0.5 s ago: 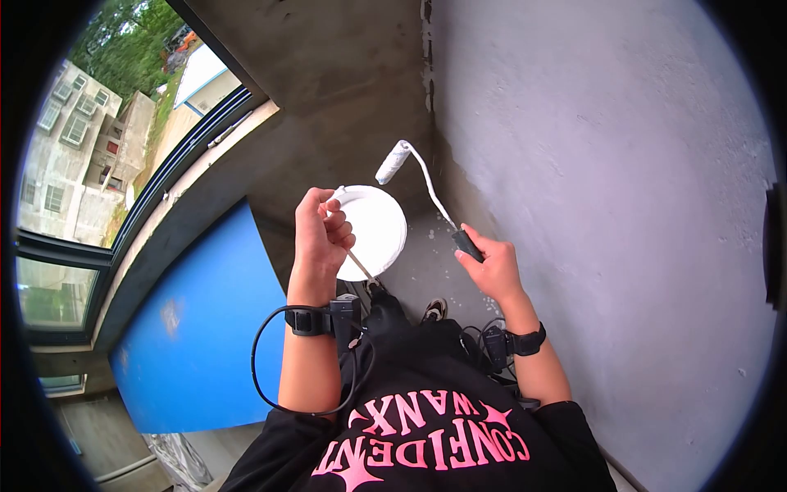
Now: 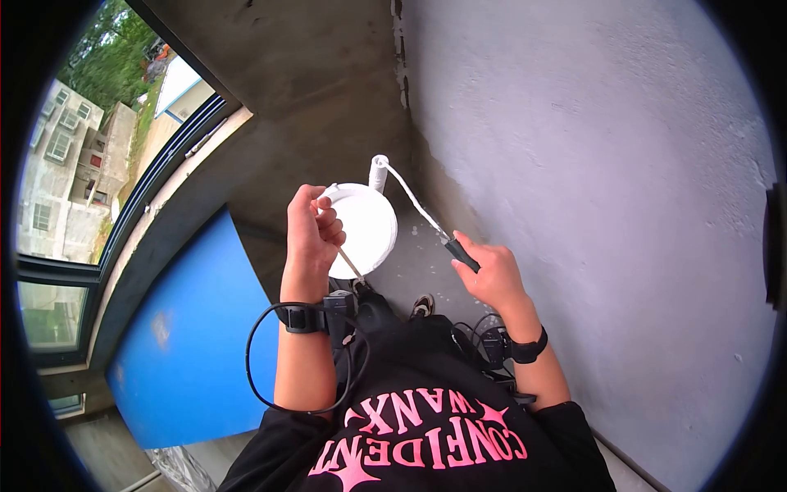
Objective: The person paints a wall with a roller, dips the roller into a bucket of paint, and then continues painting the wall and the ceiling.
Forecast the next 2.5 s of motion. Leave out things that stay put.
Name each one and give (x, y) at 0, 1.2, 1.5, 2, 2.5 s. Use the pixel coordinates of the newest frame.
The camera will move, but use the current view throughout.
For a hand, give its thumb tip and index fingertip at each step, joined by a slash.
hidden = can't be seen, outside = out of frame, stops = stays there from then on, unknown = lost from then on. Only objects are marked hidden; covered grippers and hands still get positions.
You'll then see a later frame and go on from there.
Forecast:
small paint roller with dark handle: (414, 204) (411, 245) (426, 226) (393, 202) (393, 207)
white paint bucket: (357, 230) (322, 235) (312, 236) (318, 230) hidden
left hand: (321, 189)/(320, 207) (285, 196)/(287, 212) (275, 198)/(278, 214) (274, 188)/(276, 209) unknown
right hand: (459, 263)/(457, 235) (455, 303)/(454, 273) (461, 296)/(464, 266) (426, 250)/(412, 246) (432, 252)/(411, 251)

